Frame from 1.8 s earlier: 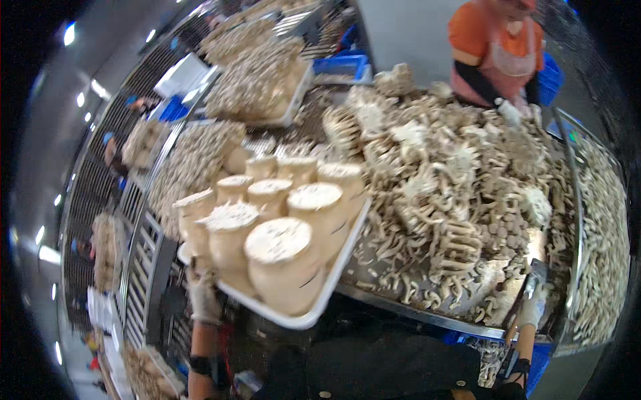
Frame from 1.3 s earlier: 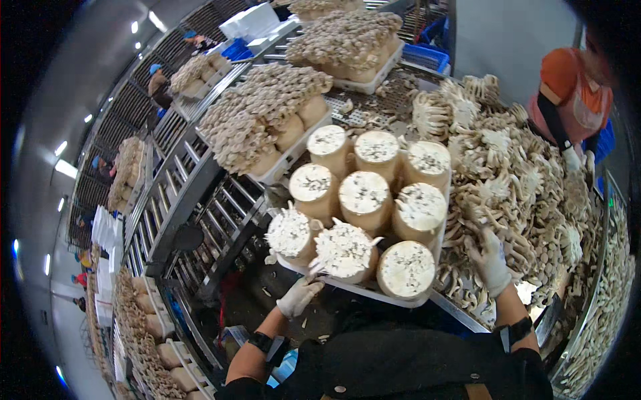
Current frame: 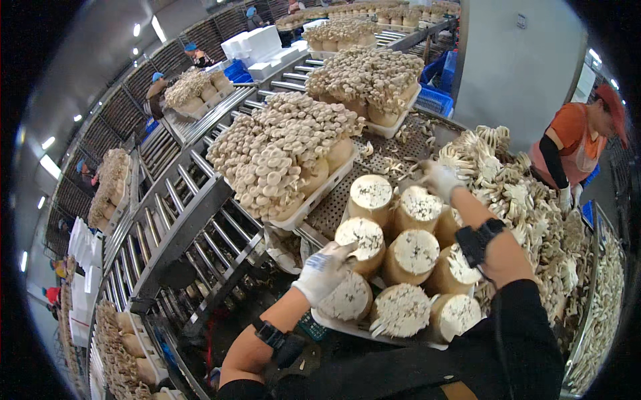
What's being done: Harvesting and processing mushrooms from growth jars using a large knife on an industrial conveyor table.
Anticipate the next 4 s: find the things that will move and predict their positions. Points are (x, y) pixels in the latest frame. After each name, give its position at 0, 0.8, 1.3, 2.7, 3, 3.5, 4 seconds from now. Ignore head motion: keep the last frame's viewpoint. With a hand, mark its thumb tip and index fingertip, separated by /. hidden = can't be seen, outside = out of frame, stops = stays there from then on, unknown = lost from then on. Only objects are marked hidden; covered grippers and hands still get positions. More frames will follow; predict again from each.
white tray of nine growth jars: (406, 262) (421, 257) (404, 256) (330, 276) (281, 319) (278, 312) (242, 243)
handful of mushroom scraps: (416, 172) (448, 247) (505, 399) hidden hidden hidden hidden
left hand: (361, 261)/(363, 244) (437, 242)/(448, 236) (320, 231)/(322, 225) (269, 328)/(265, 321) (244, 351)/(243, 346) (250, 348)/(253, 350) (235, 293)/(238, 291)
right hand: (437, 186)/(429, 184) (440, 248)/(444, 237) (508, 392)/(518, 390) (429, 236)/(430, 218) (342, 263)/(332, 243) (312, 264)/(314, 263) (285, 214)/(287, 216)

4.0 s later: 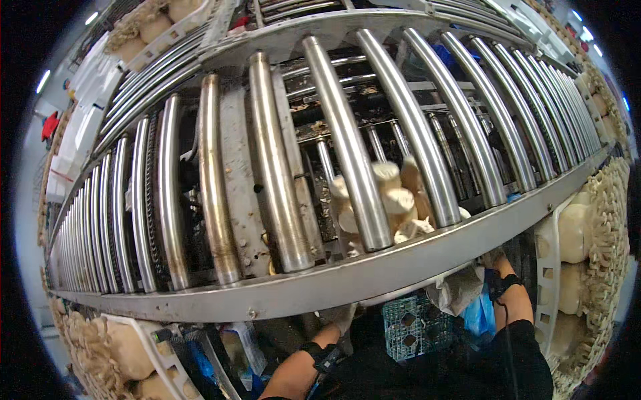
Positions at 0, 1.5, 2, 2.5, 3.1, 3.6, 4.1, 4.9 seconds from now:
white tray of nine growth jars: (391, 225) outside outside hidden hidden hidden hidden hidden
left hand: (347, 303)/(347, 295) outside outside outside outside outside outside outside

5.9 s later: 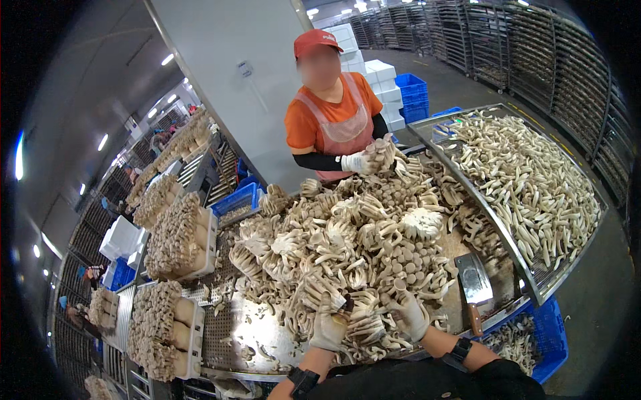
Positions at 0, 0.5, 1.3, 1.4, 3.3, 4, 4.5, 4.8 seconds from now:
long-stemmed mushroom cluster: (322, 294) (354, 304) (329, 301) (360, 309) (235, 352) (332, 304) hidden hidden
left hand: (341, 303)/(344, 294) (358, 318)/(360, 307) (358, 328)/(362, 322) (359, 326)/(361, 319) (242, 356)/(239, 348) (346, 323)/(351, 310) (365, 350)/(366, 334) (353, 345)/(349, 344)
right hand: (382, 303)/(380, 289) (373, 315)/(370, 302) (383, 322)/(366, 311) (375, 319)/(378, 295) (240, 347)/(234, 340) (350, 319)/(353, 307) (408, 327)/(412, 309) (367, 320)/(368, 301)

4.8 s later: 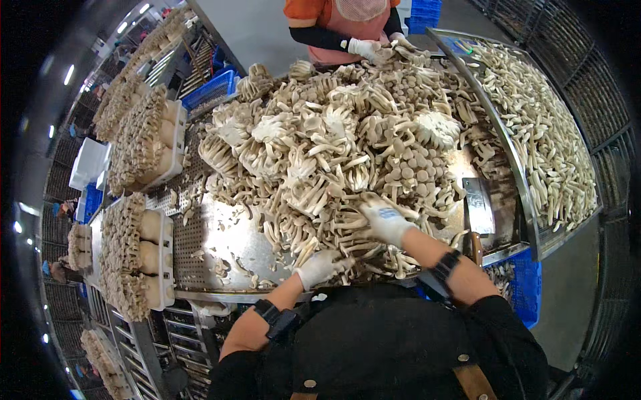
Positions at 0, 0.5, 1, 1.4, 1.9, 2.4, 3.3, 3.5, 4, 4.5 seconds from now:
long-stemmed mushroom cluster: (357, 228) (369, 224) (325, 181) (326, 183) (310, 186) (310, 189) (314, 197) (336, 197) (310, 205) (355, 208)
left hand: (346, 261)/(338, 259) (338, 233)/(339, 209) (329, 200)/(339, 184) (327, 203)/(332, 187) (313, 197)/(329, 184) (306, 202)/(320, 189) (339, 214)/(337, 196) (339, 212)/(342, 196) (331, 219)/(342, 207) (349, 225)/(357, 211)
right hand: (363, 231)/(364, 208) (390, 237)/(386, 201) (379, 202)/(382, 181) (367, 205)/(364, 183) (370, 194)/(370, 179) (376, 229)/(378, 192) (354, 207)/(353, 191) (353, 205)/(354, 183) (360, 208)/(355, 188) (368, 198)/(354, 185)

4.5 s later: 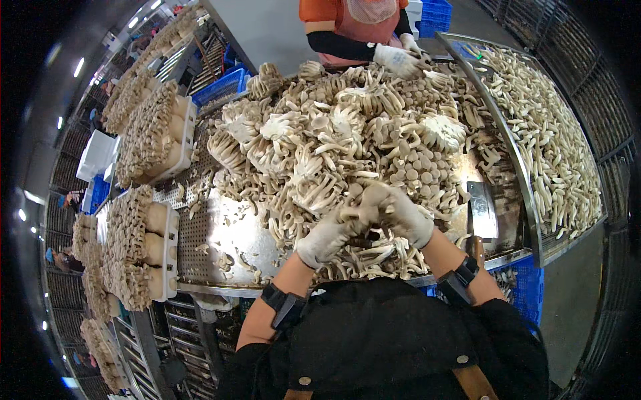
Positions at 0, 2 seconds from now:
small mushroom cluster: (373, 254) (365, 229)
left hand: (355, 222)/(363, 209) (367, 250)/(355, 220)
right hand: (374, 197)/(361, 183) (376, 240)/(367, 219)

